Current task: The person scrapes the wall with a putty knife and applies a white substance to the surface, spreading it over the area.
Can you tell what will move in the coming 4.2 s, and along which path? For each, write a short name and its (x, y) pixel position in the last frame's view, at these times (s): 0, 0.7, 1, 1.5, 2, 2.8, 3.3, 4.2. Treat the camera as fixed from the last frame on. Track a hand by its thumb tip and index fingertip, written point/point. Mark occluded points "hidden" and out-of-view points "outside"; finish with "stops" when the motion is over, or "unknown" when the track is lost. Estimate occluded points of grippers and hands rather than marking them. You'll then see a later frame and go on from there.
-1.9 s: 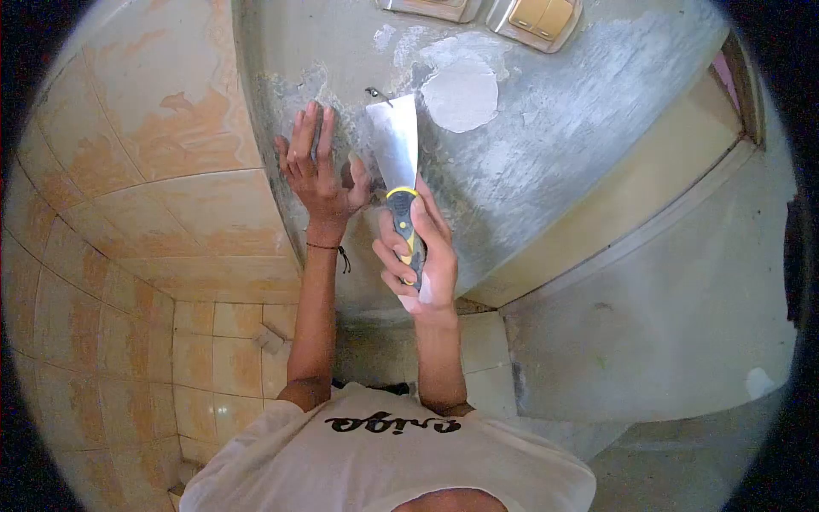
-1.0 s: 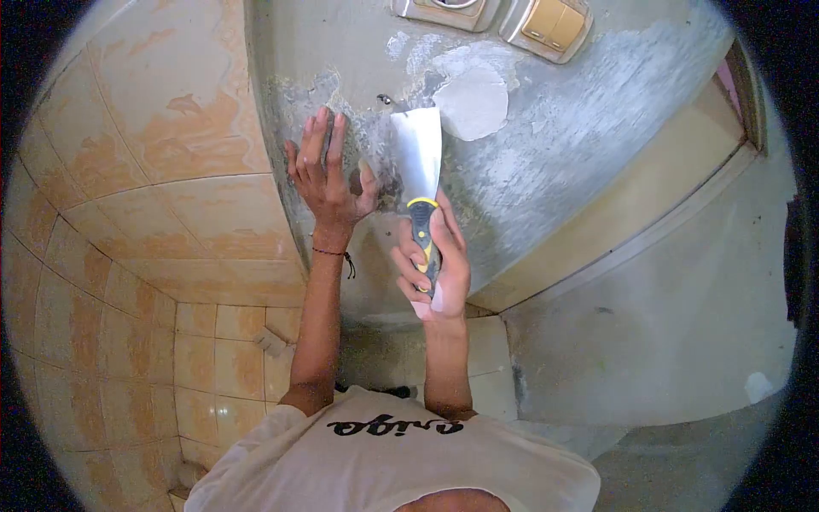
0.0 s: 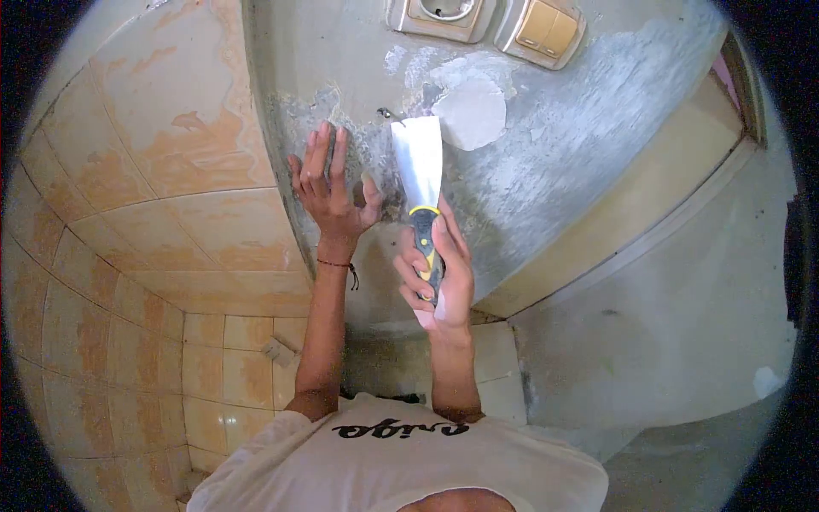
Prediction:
putty knife with gray and yellow handle: (425, 210) (449, 205) (418, 204) (417, 202) (415, 195) (410, 203) (394, 204) (460, 200)
right hand: (441, 218)/(425, 182) (469, 213)/(421, 190) (411, 224)/(421, 202) (411, 220)/(428, 199) (406, 215)/(432, 196) (399, 219)/(424, 191) (389, 218)/(411, 193) (492, 219)/(468, 180)

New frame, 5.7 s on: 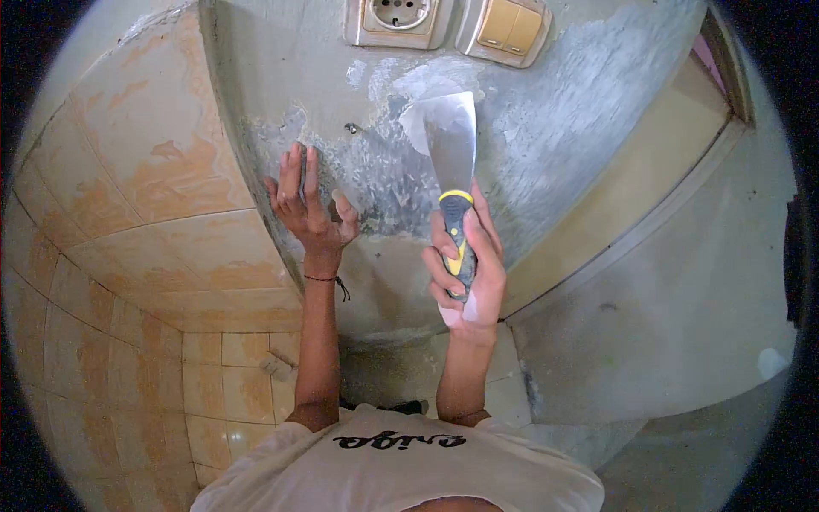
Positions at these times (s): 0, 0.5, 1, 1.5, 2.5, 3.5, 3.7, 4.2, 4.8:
putty knife with gray and yellow handle: (456, 195) (449, 194) (447, 195) (444, 190) (450, 177) (443, 175) (449, 182) (445, 177) (472, 203)
right hand: (476, 216)/(462, 173) (469, 209)/(446, 171) (473, 208)/(448, 174) (468, 204)/(442, 167) (475, 190)/(447, 154) (466, 194)/(443, 154) (473, 200)/(450, 163) (467, 193)/(446, 157) (482, 210)/(456, 204)

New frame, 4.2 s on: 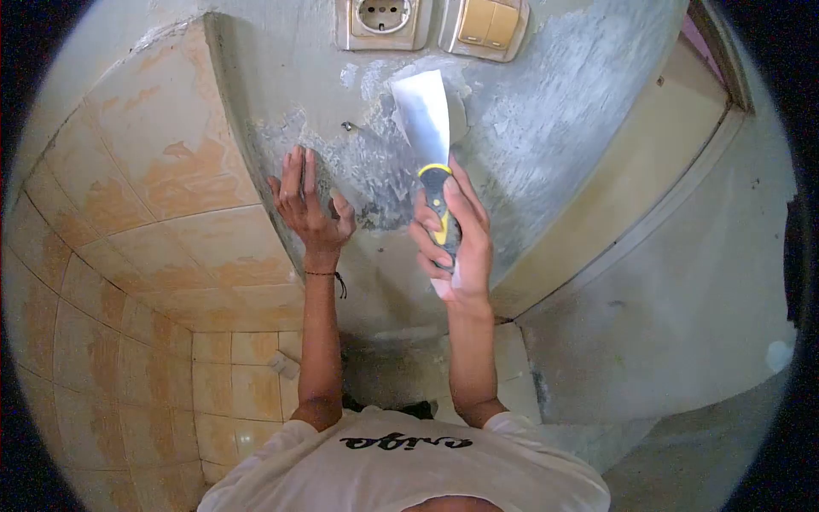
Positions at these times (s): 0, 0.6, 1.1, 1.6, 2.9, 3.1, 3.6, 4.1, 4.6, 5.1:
putty knife with gray and yellow handle: (434, 168) (460, 191) (447, 178) (451, 170) (446, 170) (439, 162) (437, 166) (434, 162) (435, 164) (436, 169)
right hand: (454, 181)/(436, 149) (468, 196)/(445, 193) (472, 177)/(448, 137) (475, 166)/(450, 137) (472, 167)/(446, 138) (463, 159)/(438, 128) (464, 164)/(439, 133) (460, 162)/(439, 130) (460, 165)/(436, 134) (463, 170)/(442, 138)

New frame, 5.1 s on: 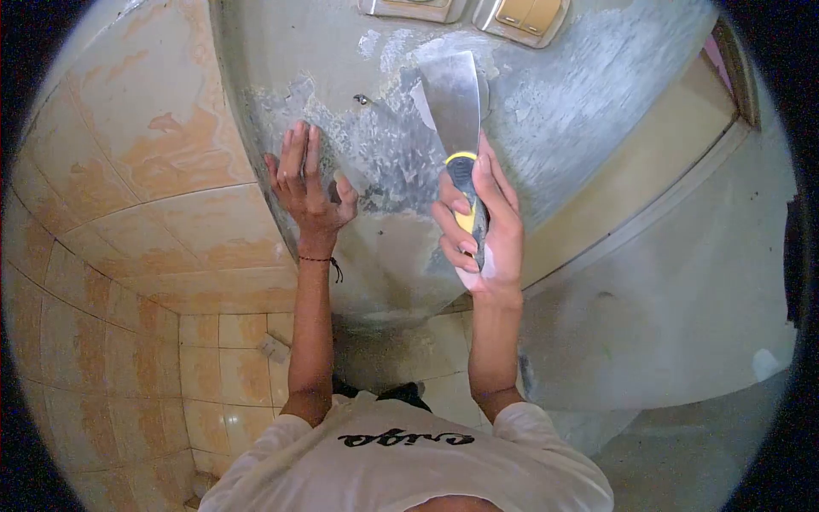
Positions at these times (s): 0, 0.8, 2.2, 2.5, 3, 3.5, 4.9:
putty knife with gray and yellow handle: (461, 155) (463, 156) (485, 177) (479, 189) (451, 179) (441, 170) (430, 188)
left hand: (338, 173)/(313, 129) (337, 170)/(311, 127) (344, 190)/(313, 150) (348, 195)/(311, 166) (350, 198)/(315, 162) (350, 201)/(315, 165) (362, 193)/(325, 157)
right hand: (492, 159)/(466, 121) (491, 160)/(469, 119) (498, 184)/(471, 166) (476, 200)/(463, 186) (476, 195)/(448, 151) (466, 186)/(443, 147) (451, 208)/(442, 159)

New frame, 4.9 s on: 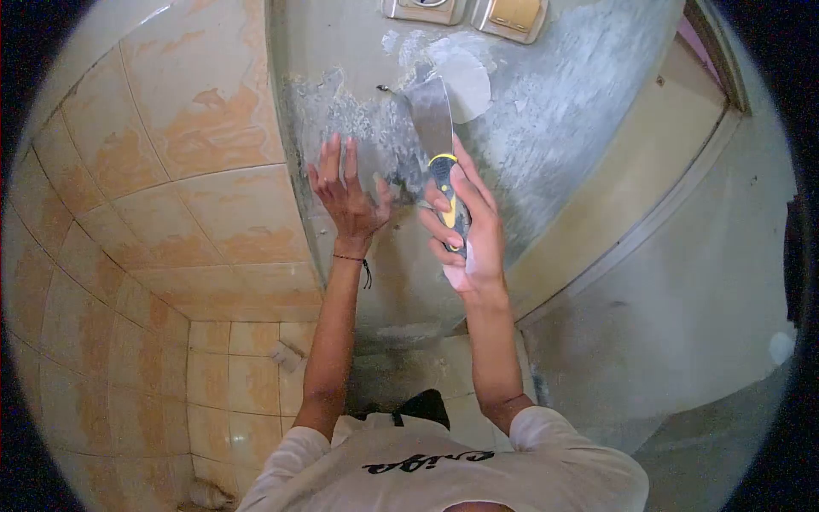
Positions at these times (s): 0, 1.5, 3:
putty knife with gray and yellow handle: (443, 157) (455, 158) (427, 142)
right hand: (463, 170)/(452, 136) (479, 174)/(459, 139) (448, 153)/(431, 122)

